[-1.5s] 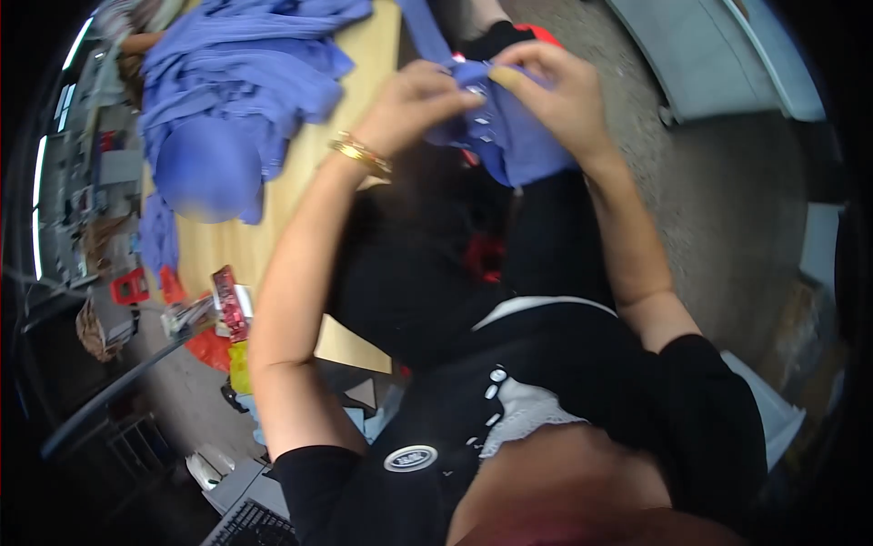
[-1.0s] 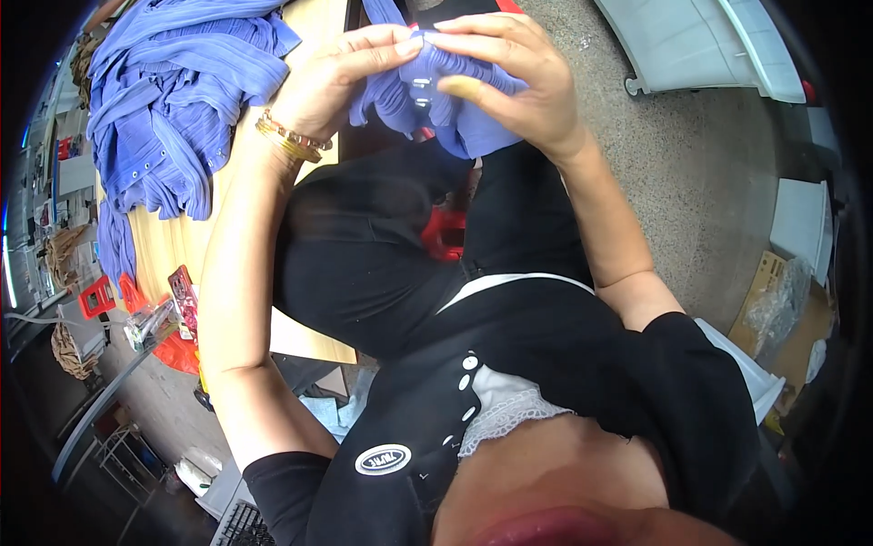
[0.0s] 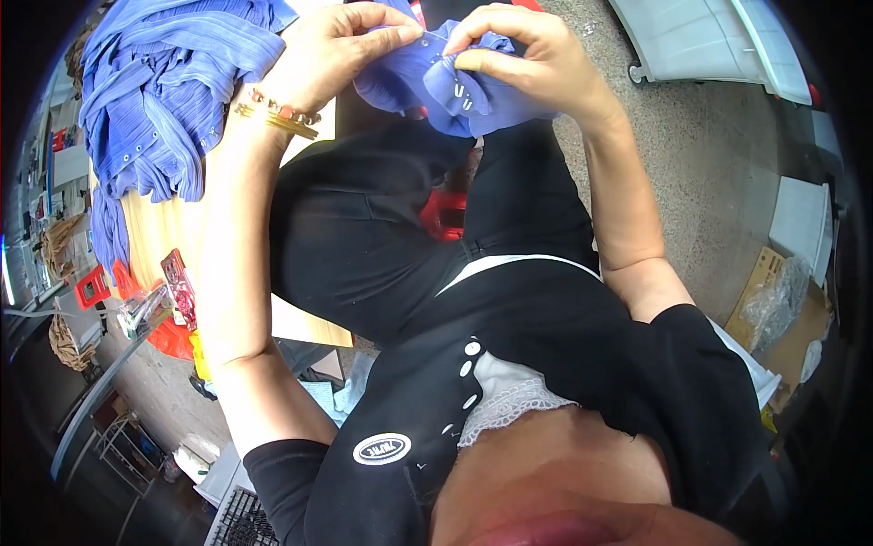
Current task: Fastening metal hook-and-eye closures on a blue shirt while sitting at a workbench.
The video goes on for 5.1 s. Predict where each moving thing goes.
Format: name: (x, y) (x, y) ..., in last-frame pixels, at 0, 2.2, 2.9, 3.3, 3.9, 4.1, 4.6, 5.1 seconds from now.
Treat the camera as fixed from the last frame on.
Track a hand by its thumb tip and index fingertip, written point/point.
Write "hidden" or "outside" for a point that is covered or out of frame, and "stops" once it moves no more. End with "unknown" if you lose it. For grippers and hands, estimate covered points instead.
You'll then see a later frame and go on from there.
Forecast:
blue ribbed shirt: (457, 85) (462, 65) (470, 62) (455, 65) (467, 71) (457, 84) (465, 86) (460, 73)
left hand: (401, 36)/(409, 34) (385, 15)/(394, 1) (413, 18)/(426, 17) (398, 8)/(425, 9) (400, 40)/(417, 20) (390, 42)/(395, 39) (413, 37)/(424, 32) (401, 26)/(411, 17)
right hand: (468, 63)/(465, 53) (475, 3)/outside outside (458, 28)/outside outside (454, 46)/(444, 38) (463, 46)/(464, 33) (465, 14)/(470, 12)

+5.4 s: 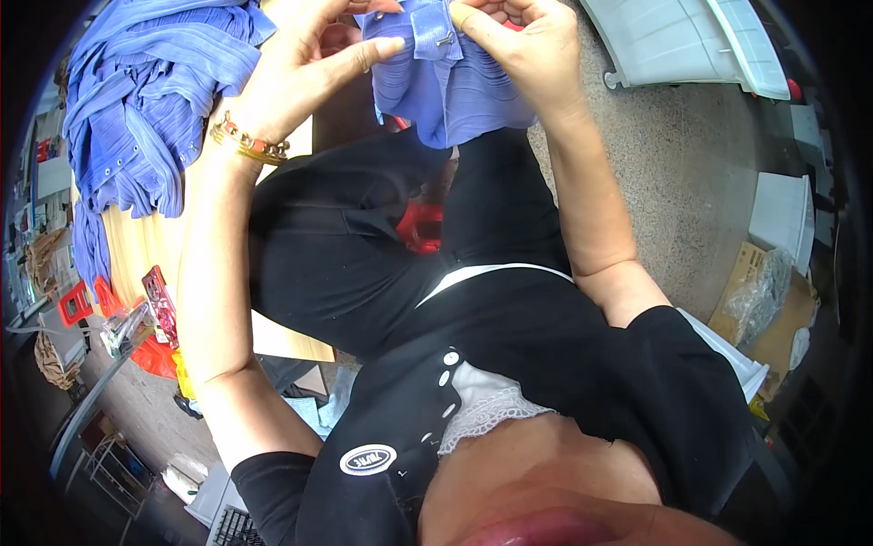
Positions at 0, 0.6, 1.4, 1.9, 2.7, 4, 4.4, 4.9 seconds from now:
blue ribbed shirt: (443, 79) (432, 66) (447, 82) (447, 89) (455, 88) (462, 127) (464, 130) (472, 124)
left hand: (385, 45)/(391, 16) (363, 14)/(383, 13) (373, 21)/(384, 0) (393, 23)/(408, 18) (402, 46)/(422, 20) (417, 50)/(445, 35) (396, 66)/(401, 56) (381, 64)/(390, 53)
right hand: (452, 8)/(458, 10) (457, 18)/outside (453, 27)/(452, 7) (435, 34)/(437, 20) (450, 31)/(454, 18) (512, 85)/(507, 69) (544, 109)/(541, 100) (558, 95)/(551, 89)

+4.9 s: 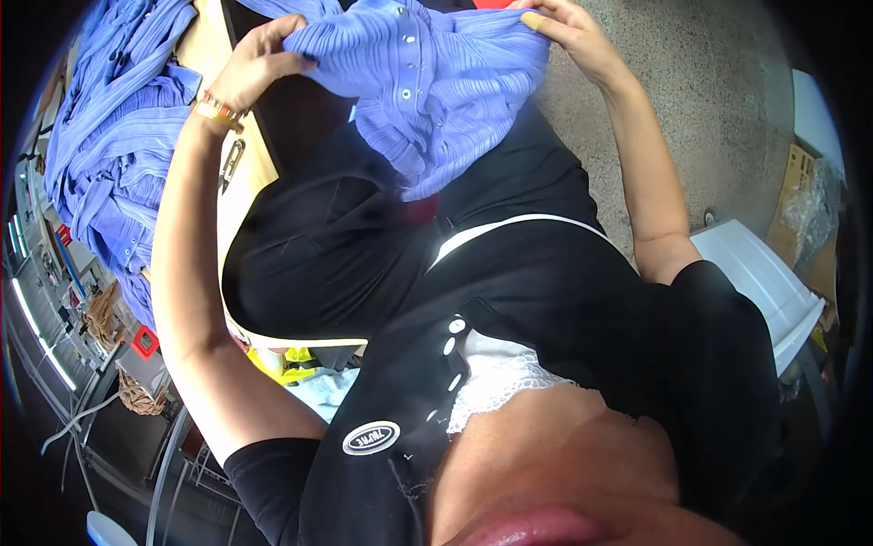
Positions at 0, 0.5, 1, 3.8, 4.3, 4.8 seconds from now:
blue ribbed shirt: (430, 85) (424, 99) (418, 93) hidden (256, 506) (220, 331)
left hand: (307, 65)/(311, 50) (296, 146)/(319, 89) (334, 115)/(318, 67) unknown
right hand: (524, 17)/(515, 12) (514, 39)/(504, 30) (419, 3)/outside unknown

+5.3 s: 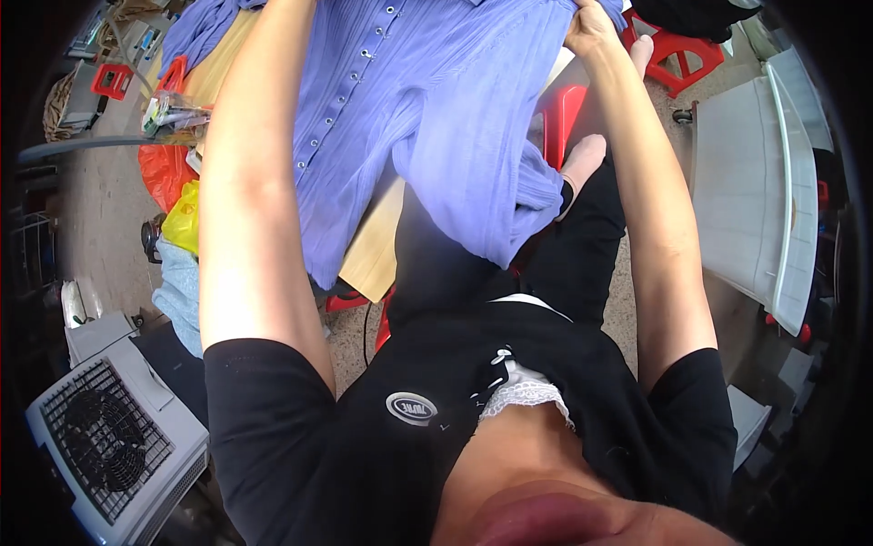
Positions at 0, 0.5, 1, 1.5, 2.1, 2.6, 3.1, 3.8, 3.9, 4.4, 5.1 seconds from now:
blue ribbed shirt: (409, 96) (395, 119) (367, 131) (390, 121) (363, 153) (370, 133) (371, 106) (372, 100) (374, 100) (362, 101) (357, 105)
left hand: outside outside (258, 42)/(266, 17) (297, 33)/(295, 31) (280, 36)/(279, 33) outside (235, 28)/(226, 19) (318, 31)/(327, 29) (321, 31)/(329, 23) (327, 16)/(329, 11) (316, 54)/(328, 49)
right hand: outside (548, 6)/(539, 4) (542, 170)/(525, 133) (567, 227)/(564, 211) (778, 182)/(767, 151) (766, 183)/(754, 157) (754, 190)/(746, 165) (720, 157)/(708, 128) (680, 130)/(667, 101) (467, 107)/(457, 87) (437, 124)/(436, 93)

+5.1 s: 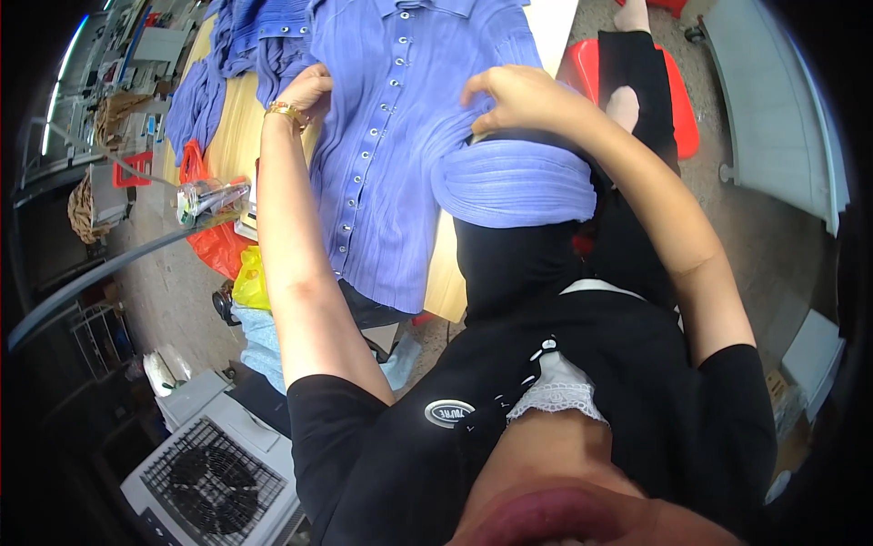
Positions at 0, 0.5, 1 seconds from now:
blue ribbed shirt: (402, 123) (410, 118) (389, 103)
left hand: (344, 82)/(355, 74) (328, 57)/(336, 46) (231, 57)/(225, 54)
right hand: (487, 127)/(477, 96) (486, 107)/(496, 93) (492, 107)/(501, 93)

